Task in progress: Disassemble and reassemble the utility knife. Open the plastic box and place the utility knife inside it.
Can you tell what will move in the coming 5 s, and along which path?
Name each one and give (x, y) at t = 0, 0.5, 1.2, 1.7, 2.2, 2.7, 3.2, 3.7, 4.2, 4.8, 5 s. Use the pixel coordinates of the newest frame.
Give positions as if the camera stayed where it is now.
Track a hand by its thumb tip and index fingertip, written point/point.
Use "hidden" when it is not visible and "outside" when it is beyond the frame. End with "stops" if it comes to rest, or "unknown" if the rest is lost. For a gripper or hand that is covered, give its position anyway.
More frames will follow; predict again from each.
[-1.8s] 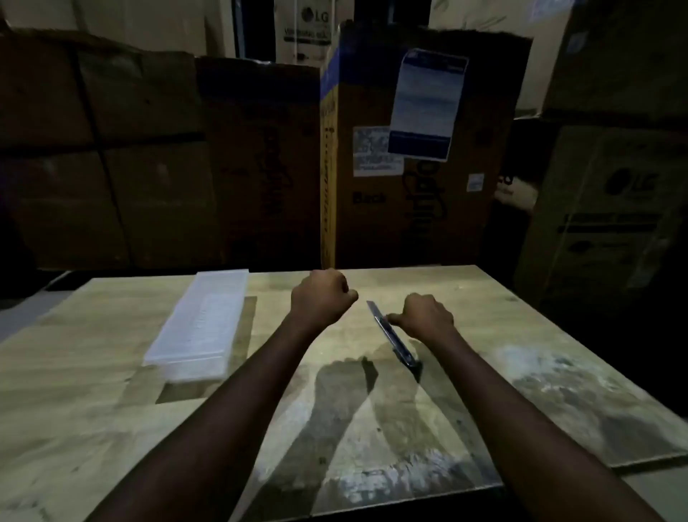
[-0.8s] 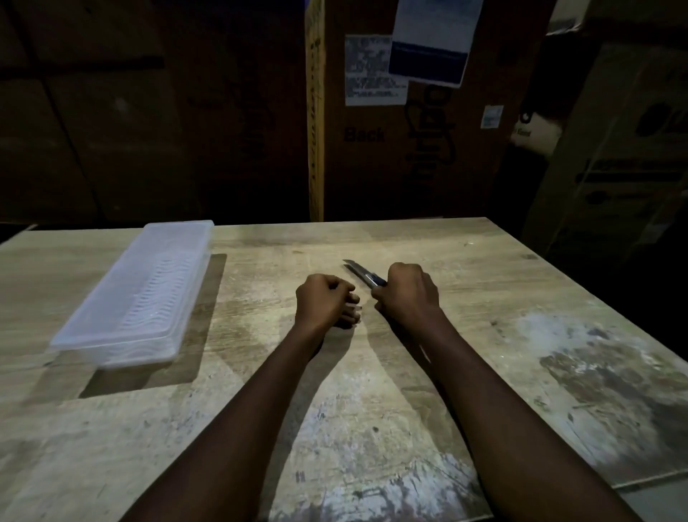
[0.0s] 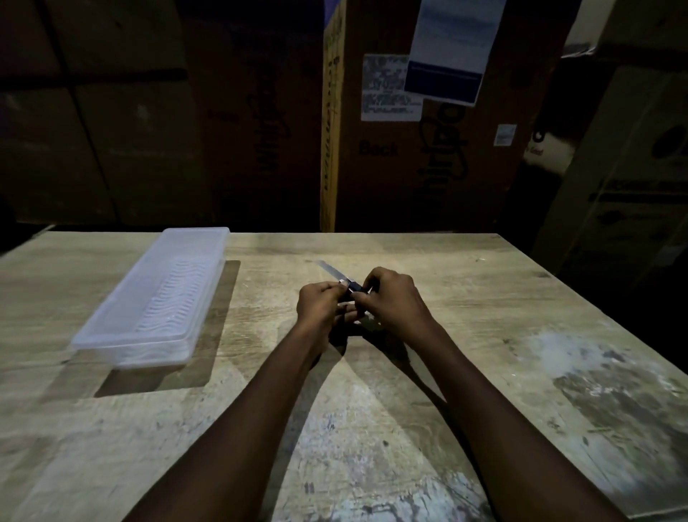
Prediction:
metal and black utility knife: (369, 295) (381, 313) (356, 298) (357, 293) (359, 285) (352, 284) (357, 279) (392, 307) (397, 305) (390, 306) (390, 306)
left hand: (349, 284)/(355, 290) (354, 281)/(361, 287) (324, 275)/(331, 277) (314, 272)/(323, 272) (338, 270)/(339, 273) (326, 275)/(334, 267) (335, 268)/(331, 255) (340, 285)/(343, 277) (338, 295)/(339, 284) (145, 226)/(143, 224) (73, 266)/(103, 273)
right hand: (350, 290)/(364, 290) (356, 277)/(363, 309) (354, 289)/(366, 314) (363, 292)/(365, 308) (363, 291)/(364, 286) (361, 282)/(364, 281) (358, 286)/(360, 279) (390, 299)/(399, 307) (404, 300)/(413, 306) (173, 261)/(194, 238) (68, 320)/(113, 290)

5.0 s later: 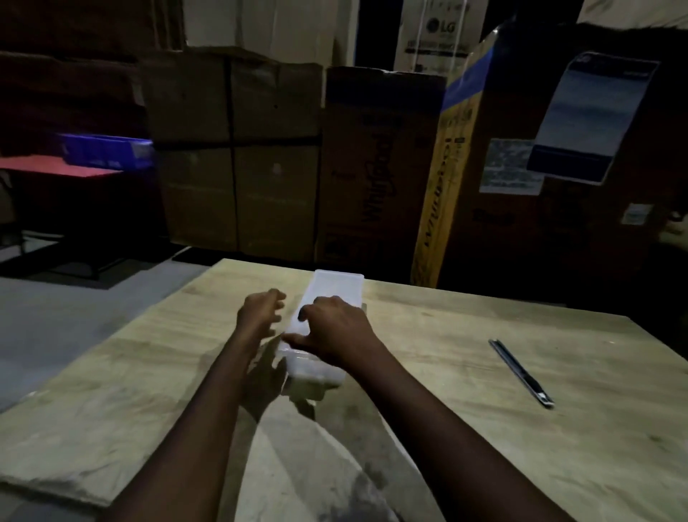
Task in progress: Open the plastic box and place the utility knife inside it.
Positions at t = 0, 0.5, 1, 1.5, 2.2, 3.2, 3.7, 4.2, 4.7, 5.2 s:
metal and black utility knife: (521, 372) (521, 372) (521, 372) (521, 372) (513, 364) (446, 326) (344, 304) (342, 318) (340, 331) (340, 331)
translucent plastic lid: (327, 310) (326, 311) (358, 270) (397, 338) (399, 343) stops
left hand: (279, 294)/(290, 301) (271, 311)/(289, 325) (298, 336)/(302, 340) (303, 330)/(307, 330) (307, 330)/(314, 326) (307, 327)/(312, 320) (307, 326)/(317, 331) (309, 323)/(316, 327) (308, 326)/(317, 326) (309, 327)/(313, 319)
right hand: (283, 334)/(304, 316) (278, 345)/(287, 339) (373, 265)/(371, 289) (438, 351)/(439, 367) (502, 359)/(519, 356) (436, 325)/(455, 329) (335, 309)/(352, 298) (340, 321)/(338, 312) (352, 296)/(354, 294) (432, 373)/(444, 370)

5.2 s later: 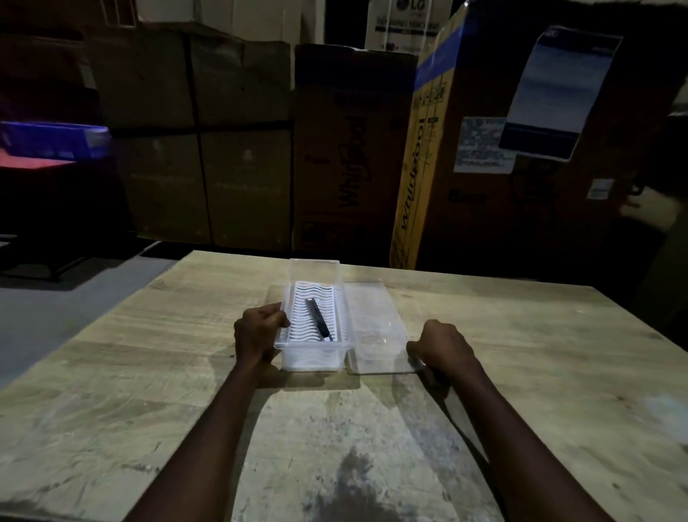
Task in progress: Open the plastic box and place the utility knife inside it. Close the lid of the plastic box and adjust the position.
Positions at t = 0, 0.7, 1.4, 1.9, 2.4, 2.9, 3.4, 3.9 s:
translucent plastic lid: (377, 327) (364, 271) (312, 283) (312, 292) (315, 300) stops
left hand: (286, 315)/(291, 307) (288, 317)/(295, 312) (289, 318)/(286, 326) (294, 327)/(282, 321) (284, 314)/(291, 311) (288, 311)/(282, 295) (295, 282)/(292, 271) (297, 274)/(291, 266)
right hand: (413, 353)/(426, 350) (384, 264)/(389, 257) (277, 313)/(278, 300) (283, 336)/(283, 319) (348, 297)/(352, 291) (351, 306)/(353, 292) (332, 286)/(344, 268) (339, 278)/(343, 269)

